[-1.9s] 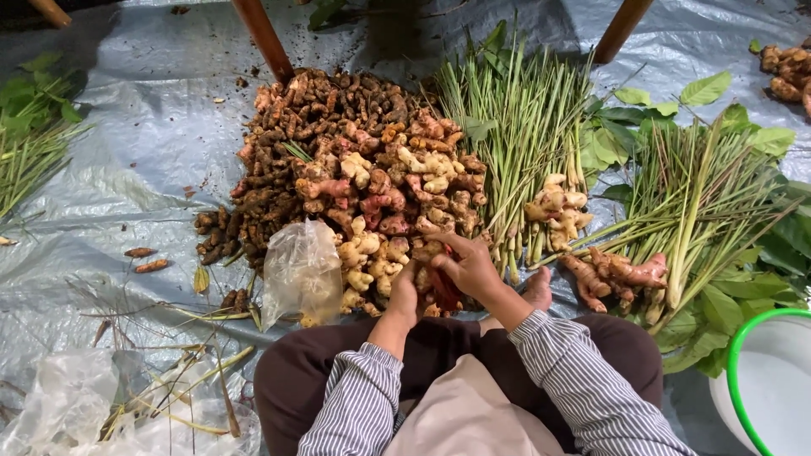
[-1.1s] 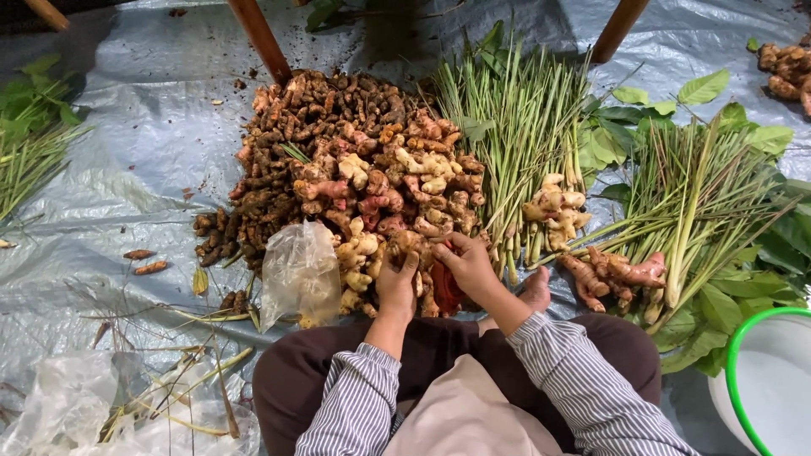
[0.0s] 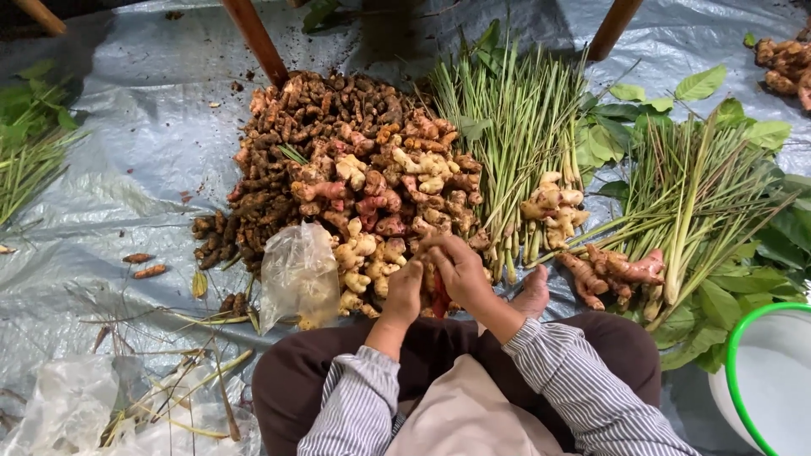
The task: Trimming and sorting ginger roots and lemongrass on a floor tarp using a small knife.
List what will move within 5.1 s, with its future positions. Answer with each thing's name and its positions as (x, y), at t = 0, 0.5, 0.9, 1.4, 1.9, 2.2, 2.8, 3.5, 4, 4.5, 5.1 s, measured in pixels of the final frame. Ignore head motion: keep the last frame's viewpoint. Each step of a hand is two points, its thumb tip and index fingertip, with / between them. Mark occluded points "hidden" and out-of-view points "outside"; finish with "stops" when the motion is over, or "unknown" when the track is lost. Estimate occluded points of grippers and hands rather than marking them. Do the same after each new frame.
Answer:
red cloth: (438, 291) (456, 258) (446, 281) (445, 293) (465, 308) (525, 260) hidden hidden (423, 275) (433, 248) (464, 241)
small brownish ginger root: (426, 266) (407, 258) (421, 263) (418, 265) (436, 275) (503, 221) (615, 255) (624, 243) stops
knobbly ginger root: hidden hidden hidden hidden hidden hidden (437, 266) (437, 266) (415, 275) (416, 267) (438, 266)
left hand: (417, 257)/(423, 247) (392, 257)/(391, 244) (429, 259)/(429, 266) (403, 251)/(412, 237) (413, 259)/(410, 236) (412, 259)/(403, 244) (411, 260)/(409, 249) (409, 259)/(414, 254) (416, 240)/(421, 251) (402, 255)/(422, 244) (442, 273)/(440, 243)
right hand: (433, 246)/(420, 238) (479, 216)/(469, 201) (439, 238)/(439, 225) (426, 252)/(421, 241) (425, 276)/(431, 275) (489, 229)/(499, 222) (613, 242)/(621, 240) (456, 274)/(464, 275) (416, 283)/(409, 249) (423, 256)/(411, 225) (471, 213)/(475, 200)

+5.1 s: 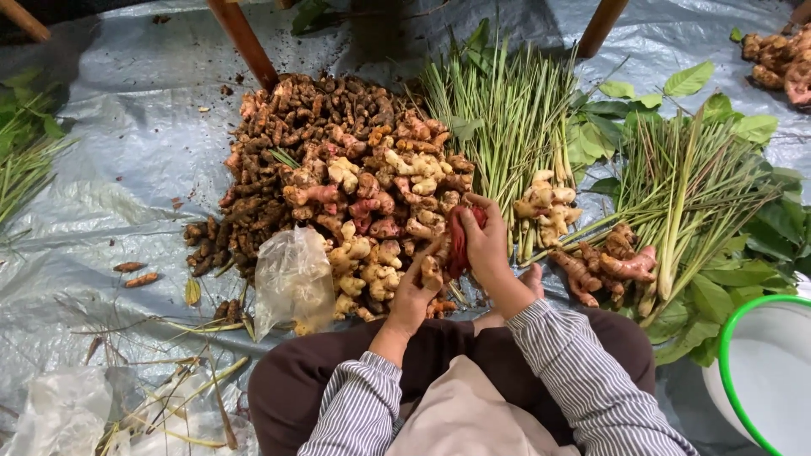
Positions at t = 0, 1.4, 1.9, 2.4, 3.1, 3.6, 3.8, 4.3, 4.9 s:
red cloth: (460, 238) (461, 238) (464, 255) (461, 252) (445, 259) (436, 269) (442, 257) (426, 271) (450, 253)
knobbly ginger root: (433, 263) (425, 256) (435, 263) (432, 266) (424, 267) (394, 251) (400, 251) (416, 279) (407, 259)
left hand: (438, 271)/(436, 241) (436, 267)/(407, 242) (434, 275)/(435, 256) (428, 268)/(427, 248) (416, 265)/(427, 250) (402, 250)/(391, 232) (384, 242)/(377, 216) (406, 258)/(399, 225) (401, 253)/(392, 241)
right hand: (466, 210)/(470, 196) (465, 199)/(446, 194) (452, 228)/(452, 218) (448, 223)/(451, 216) (432, 235)/(429, 215) (425, 246)/(425, 220) (423, 245)/(429, 217) (409, 260)/(409, 235) (466, 214)/(464, 195)

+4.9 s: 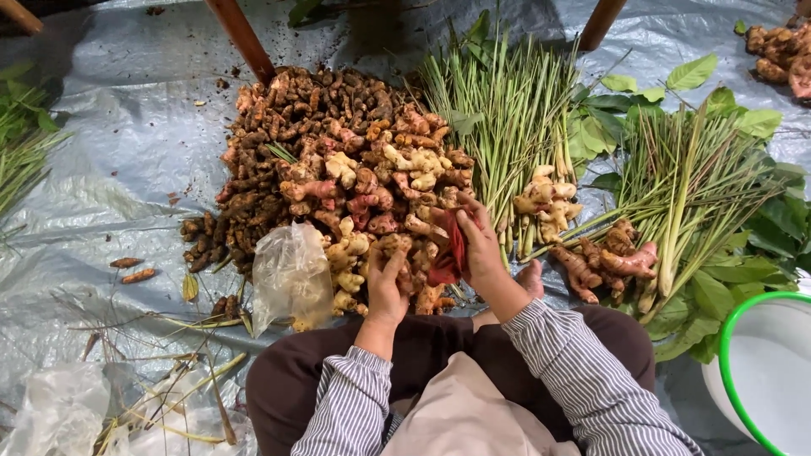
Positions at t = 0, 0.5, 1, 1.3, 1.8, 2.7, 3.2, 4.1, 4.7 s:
red cloth: (447, 251) (435, 259) (427, 260) (441, 264) (455, 296) (434, 257) (437, 261) (442, 267) (449, 281)
knobbly ginger root: (404, 257) (415, 259) (407, 257) (418, 261) (430, 285) (409, 267) (419, 283) (413, 262) (425, 260)
left hand: (399, 251)/(389, 239) (411, 257)/(412, 244) (391, 251)/(402, 237) (407, 257)/(407, 229) (419, 264)/(405, 226) (388, 254)/(400, 244) (408, 279)/(398, 233) (419, 265)/(393, 241) (423, 268)/(427, 259)
right hand: (463, 211)/(461, 192) (429, 236)/(431, 223) (413, 248)/(415, 234) (436, 225)/(431, 210) (421, 253)/(420, 249) (419, 244)/(425, 212) (411, 247)/(408, 228) (426, 237)/(420, 226) (429, 233)/(431, 241)

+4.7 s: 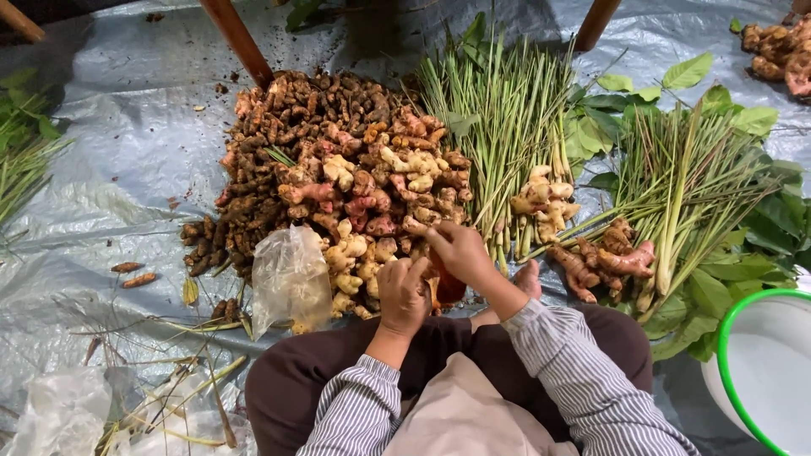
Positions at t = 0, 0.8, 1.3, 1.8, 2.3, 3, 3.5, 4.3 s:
red cloth: (447, 281) (615, 243) (537, 262) (466, 279) (439, 269) (460, 237) (425, 264) (453, 238)
knobbly ginger root: (423, 260) (614, 203) (645, 234) stops
large branched ginger root: hidden (431, 234) (431, 234) (431, 234) (409, 239) (407, 262) (405, 277) (431, 281)
left hand: (422, 268)/(426, 259) (417, 262)/(403, 235) (402, 267)/(393, 241) (400, 263)/(394, 242) (421, 256)/(420, 242) (388, 251)/(405, 262) (399, 249)/(409, 268) (443, 274)/(432, 270)
right hand: (427, 233)/(429, 242) (599, 208)/(619, 198) (638, 229)/(654, 235) (437, 263)/(439, 233) (420, 261)/(426, 234) (470, 210)/(467, 192) (420, 250)/(420, 219) (435, 235)/(448, 210)

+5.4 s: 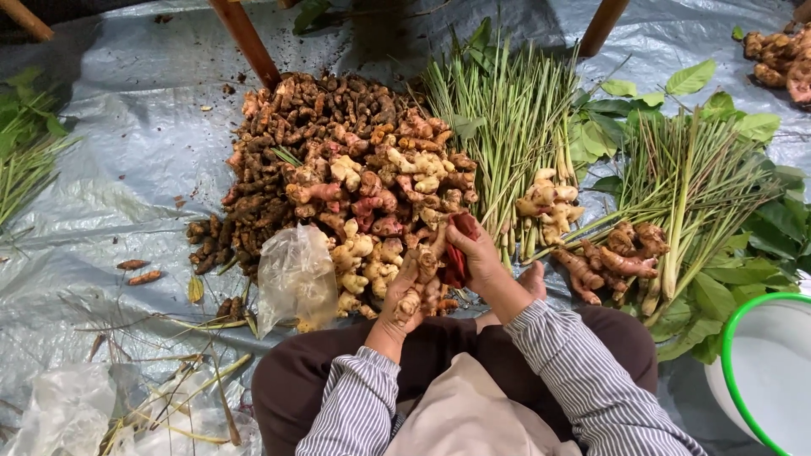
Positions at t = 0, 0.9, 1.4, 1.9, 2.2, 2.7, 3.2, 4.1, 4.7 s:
red cloth: (459, 251) (454, 255) (468, 251) (443, 264) (444, 251) (434, 241) (466, 239) (445, 238) (462, 241)
large branched ginger root: (423, 272) (420, 277) (407, 265) (398, 245) (392, 239) (414, 263) (435, 243) (429, 254) (435, 269)
left hand: (415, 259)/(420, 258) (410, 254)/(431, 266) (369, 245)/(403, 237) (400, 250)/(393, 237) (403, 250)/(400, 232) (419, 268)/(417, 259) (440, 272)/(439, 259) (434, 269)/(430, 264) (429, 260)/(441, 276)
right hand: (450, 230)/(451, 218) (443, 232)/(447, 225) (448, 236)/(446, 223) (425, 251)/(422, 224) (439, 235)/(445, 201) (426, 242)/(431, 220) (460, 222)/(462, 216) (431, 233)/(451, 236) (455, 226)/(454, 222)

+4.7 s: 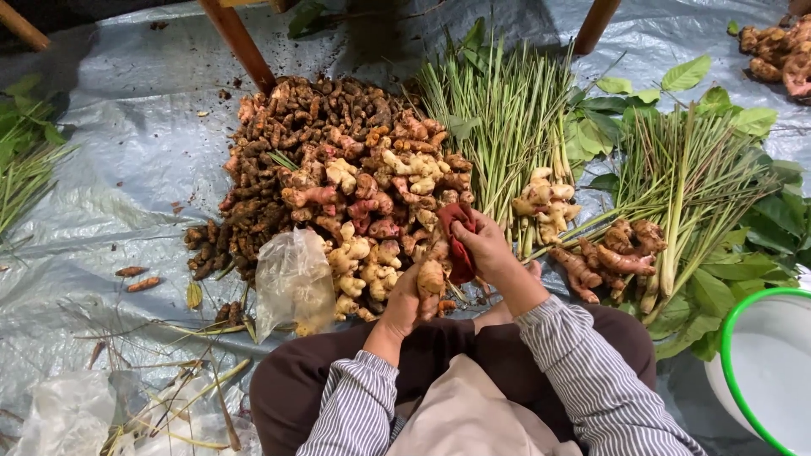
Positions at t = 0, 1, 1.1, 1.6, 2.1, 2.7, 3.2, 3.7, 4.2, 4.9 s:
red cloth: (459, 241) (460, 232) (450, 242) (443, 254) (435, 259) (463, 238) (448, 243) (426, 278) (429, 280) (429, 257)
large branched ginger root: (432, 269) (424, 245) (418, 244) (421, 241) (417, 256) (441, 267) (424, 270) (388, 250) (387, 246) (401, 258)
left hand: (425, 260)/(438, 276) (403, 258)/(421, 277) (401, 251)/(418, 267) (423, 259)/(427, 266) (413, 256)/(427, 268) (439, 280)/(448, 265) (415, 282)/(424, 266) (405, 265)/(399, 261) (395, 252)/(388, 255) (393, 250)/(396, 248)
right hand: (451, 225)/(450, 222) (455, 219)/(451, 213) (446, 230)/(439, 213) (432, 234)/(432, 247) (423, 245)/(427, 251) (451, 217)/(451, 216) (437, 228)/(443, 224) (415, 255)/(414, 256) (421, 252)/(417, 261) (424, 249)/(418, 208)

